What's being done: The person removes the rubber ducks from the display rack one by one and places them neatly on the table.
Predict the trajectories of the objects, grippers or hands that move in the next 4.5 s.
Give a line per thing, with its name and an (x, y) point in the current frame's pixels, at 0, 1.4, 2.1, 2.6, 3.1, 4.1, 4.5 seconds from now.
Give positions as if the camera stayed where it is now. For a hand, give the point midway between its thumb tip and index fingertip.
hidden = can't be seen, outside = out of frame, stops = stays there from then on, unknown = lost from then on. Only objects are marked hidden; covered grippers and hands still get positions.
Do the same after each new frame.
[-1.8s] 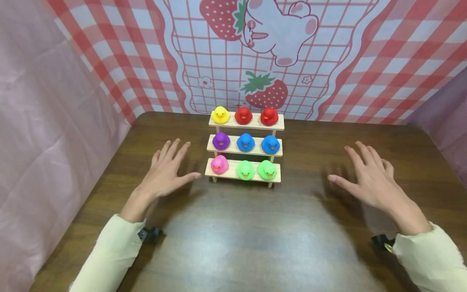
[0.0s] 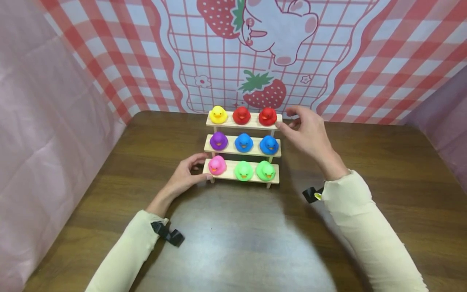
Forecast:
red rubber duck: (268, 117) (268, 116) (270, 115) (285, 114) (305, 118) (309, 139) (303, 146)
right hand: (286, 117) (271, 115) (272, 115) (288, 113) (309, 117) (313, 140) (308, 146)

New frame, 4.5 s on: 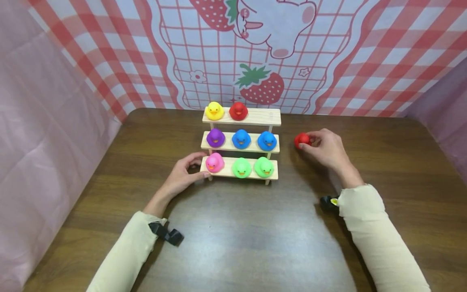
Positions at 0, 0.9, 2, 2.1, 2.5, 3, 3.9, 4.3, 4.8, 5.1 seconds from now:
right hand: (307, 141) (307, 142) (312, 125) (310, 122) (300, 115) (277, 110) (250, 108) (243, 110) stops

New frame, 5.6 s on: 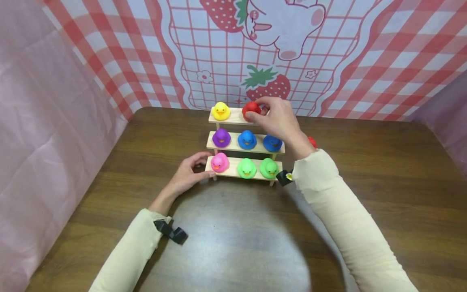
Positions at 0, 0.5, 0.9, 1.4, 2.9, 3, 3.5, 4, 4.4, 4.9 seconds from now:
red rubber duck: (251, 110) (269, 106) (283, 108) (304, 112) (333, 136) (332, 139) (328, 144) stops
right hand: (255, 109) (273, 106) (287, 106) (309, 110) (339, 135) (338, 138) (334, 143) (332, 146) (331, 147) (340, 135)

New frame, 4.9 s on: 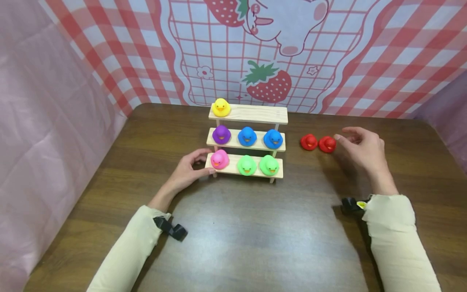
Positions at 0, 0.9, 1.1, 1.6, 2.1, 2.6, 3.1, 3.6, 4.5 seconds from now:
right hand: (342, 132) (311, 107) (300, 104) (269, 100) (247, 101) (234, 104) (227, 105) (224, 106) (228, 103)

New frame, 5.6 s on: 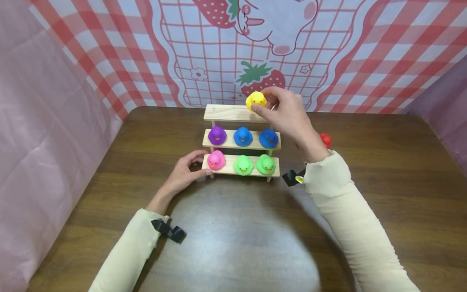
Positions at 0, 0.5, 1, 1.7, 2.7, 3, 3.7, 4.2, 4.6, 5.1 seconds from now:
yellow rubber duck: (256, 101) (276, 102) (299, 109) (323, 118) (351, 132) (350, 136) (344, 142) stops
right hand: (260, 101) (280, 103) (304, 109) (328, 118) (357, 131) (356, 135) (350, 142) (348, 143) (348, 143) (352, 131)

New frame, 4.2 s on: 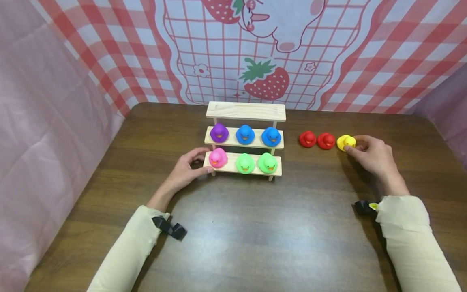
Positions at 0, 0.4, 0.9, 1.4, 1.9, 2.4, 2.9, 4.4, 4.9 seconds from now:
blue rubber duck: (271, 136) (271, 136) (271, 136) (271, 136) (271, 136) (271, 136) (271, 136) (283, 134) (302, 132)
right hand: (352, 143) (352, 143) (357, 131) (342, 127) (316, 123) (287, 126) (277, 133) (287, 135) (306, 134)

